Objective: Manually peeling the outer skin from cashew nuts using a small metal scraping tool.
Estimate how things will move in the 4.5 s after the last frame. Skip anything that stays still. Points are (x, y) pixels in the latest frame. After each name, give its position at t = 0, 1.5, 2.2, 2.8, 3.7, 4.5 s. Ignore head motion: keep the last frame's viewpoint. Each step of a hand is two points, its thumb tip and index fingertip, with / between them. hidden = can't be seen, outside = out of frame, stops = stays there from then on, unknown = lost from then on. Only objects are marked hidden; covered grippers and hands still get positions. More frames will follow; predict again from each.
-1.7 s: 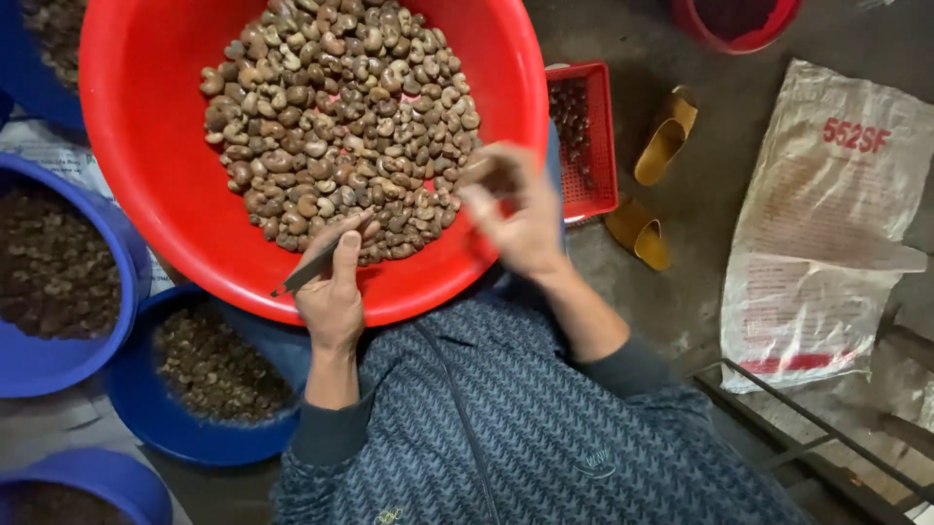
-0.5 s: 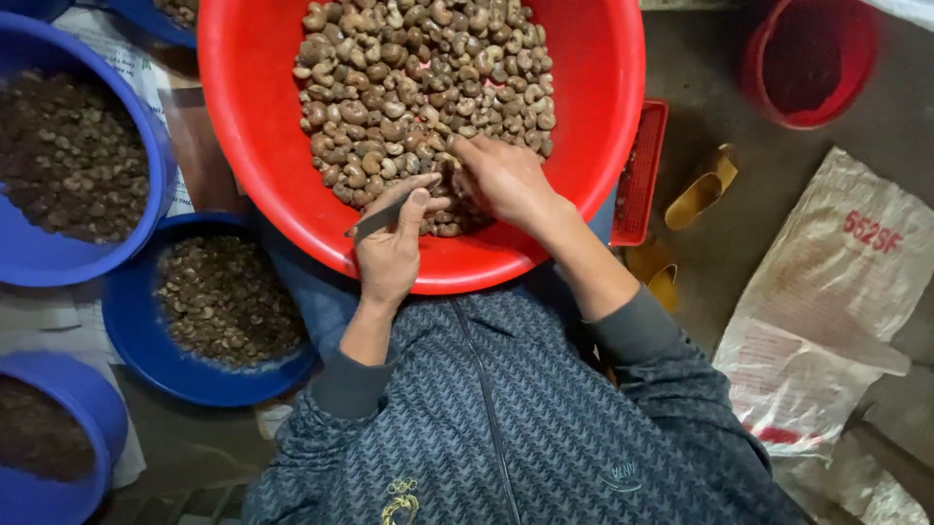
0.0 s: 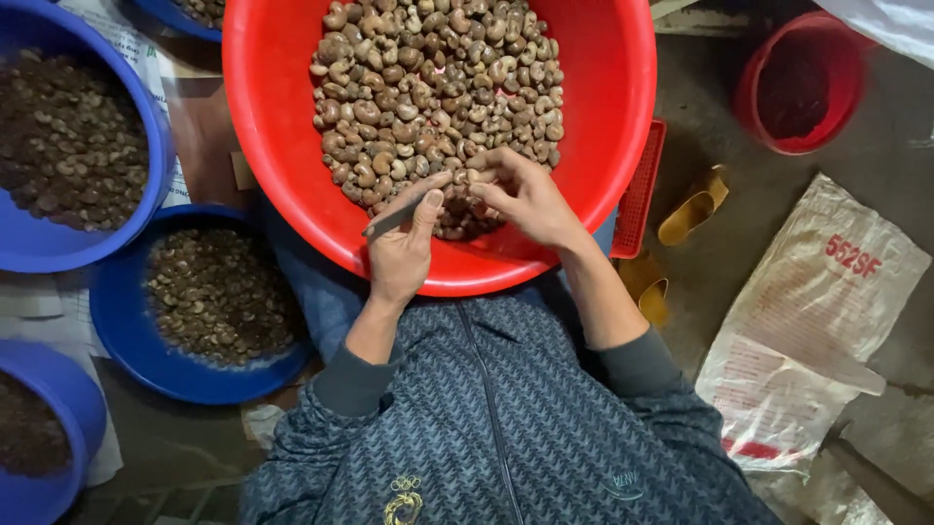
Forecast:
small metal scraping knife: (397, 216) (409, 218) stops
cashew nut: (466, 178) (476, 191) (479, 188) (476, 186) (478, 189) (478, 195)
left hand: (437, 194)/(448, 180) (457, 202)/(467, 189) (464, 207)/(475, 192) (461, 206)/(471, 192) (471, 205)/(477, 192) (463, 200)/(470, 190)
right hand: (476, 190)/(475, 165) (489, 199)/(476, 174) (495, 191)/(480, 172) (485, 200)/(481, 174) (470, 204)/(481, 180) (477, 207)/(490, 175)

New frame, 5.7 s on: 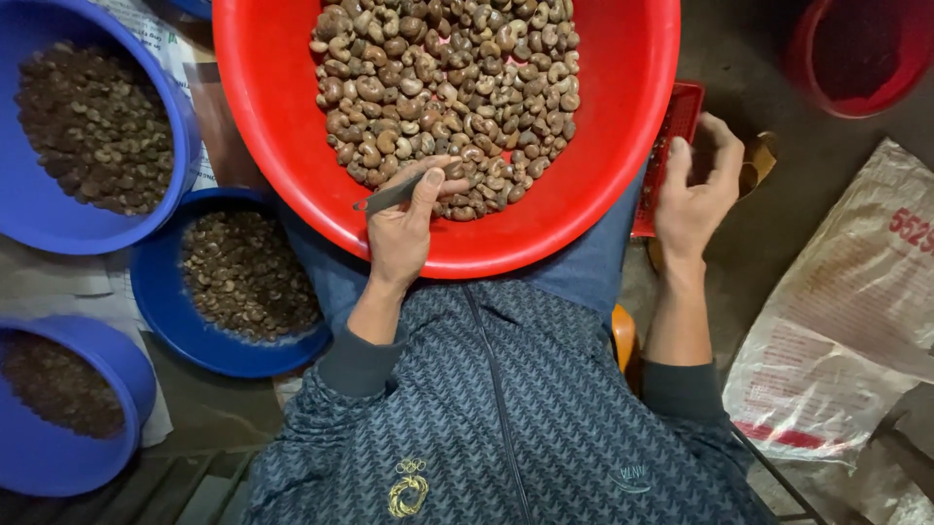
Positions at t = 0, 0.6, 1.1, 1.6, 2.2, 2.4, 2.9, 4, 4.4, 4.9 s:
small metal scraping knife: (394, 194) (390, 199) (389, 193) (395, 207) (401, 208) (405, 205) (414, 208) (412, 209) stops
left hand: (437, 174)/(450, 160) (422, 175)/(435, 156) (422, 174)/(436, 159) (440, 186)/(450, 176) (448, 190)/(456, 178) (451, 186)/(461, 175) (462, 193)/(472, 179) stops
right hand: (676, 138)/(697, 119) (473, 170)/(460, 146) (474, 170)/(466, 155) (461, 199)/(459, 162) (464, 194)/(461, 156) (464, 198)/(466, 147) (470, 196)/(468, 147) (471, 210)/(460, 171) (471, 204)/(466, 160) (475, 201)/(474, 158)

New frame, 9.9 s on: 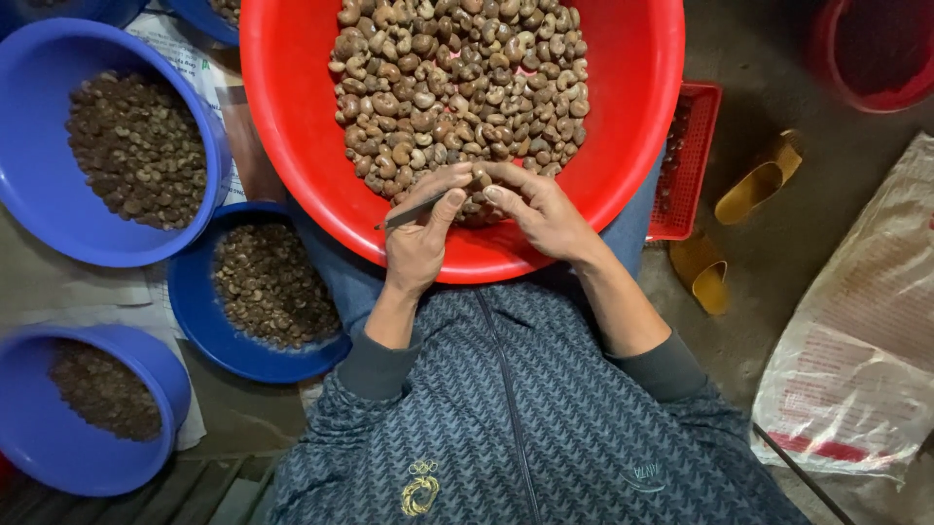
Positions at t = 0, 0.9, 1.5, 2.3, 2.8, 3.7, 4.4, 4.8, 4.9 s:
small metal scraping knife: (416, 210) (403, 217) (400, 197) (396, 171) (358, 209) (347, 170) (335, 198) (316, 220) (327, 222)
cashew nut: hidden hidden hidden hidden hidden hidden (415, 159) (396, 177) (398, 173)
left hand: (464, 192)/(471, 177) (441, 206)/(455, 190) unknown
right hand: (492, 189)/(474, 169) (479, 205)/(470, 183) (458, 183)/(459, 151) (502, 178)/(510, 160) (730, 128)/(742, 128) (480, 163)/(476, 133) (412, 170)/(411, 138) (402, 188)/(394, 147) (404, 185)/(394, 147)

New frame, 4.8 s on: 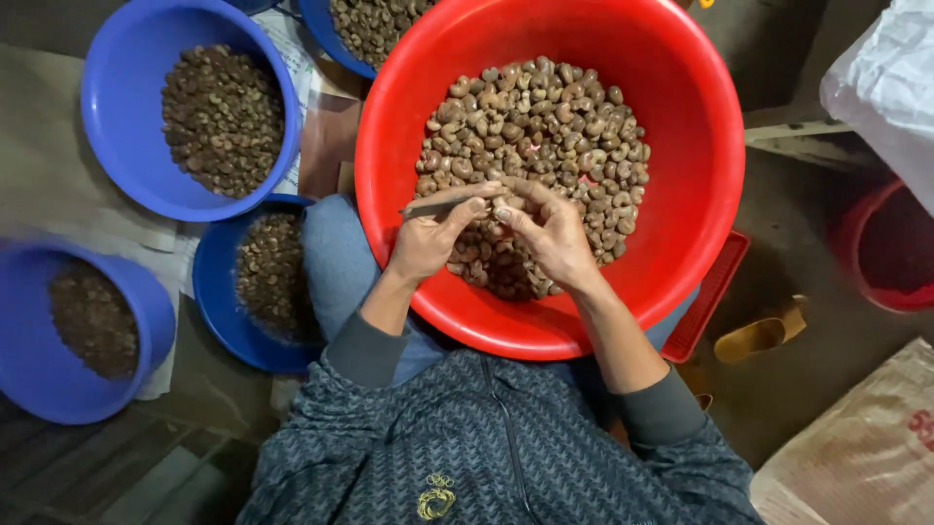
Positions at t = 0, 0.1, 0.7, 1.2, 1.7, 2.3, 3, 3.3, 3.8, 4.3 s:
small metal scraping knife: (438, 207) (444, 212) (463, 196) (467, 204) (475, 202) (463, 197) (454, 197) (454, 194) stops
cashew nut: (498, 201) (500, 199) (517, 192) hidden hidden (520, 188) (518, 190) (530, 187) hidden hidden
left hand: (488, 199)/(499, 189) (491, 203)/(500, 192) (504, 192)/(512, 187) (503, 194)/(512, 185) (509, 194)/(517, 184) (507, 193)/(514, 185) (504, 191)/(511, 183) (503, 186)/(513, 179) (491, 180)/(500, 178) (486, 183)/(494, 174)
right hand: (501, 210)/(503, 180) (503, 209)/(503, 179) (515, 201)/(523, 165) (524, 203)/(523, 175) (523, 199)/(524, 167) (512, 199)/(521, 172) (512, 199)/(527, 179) (531, 195)/(551, 178) (702, 268)/(715, 271) (686, 204)/(701, 185)

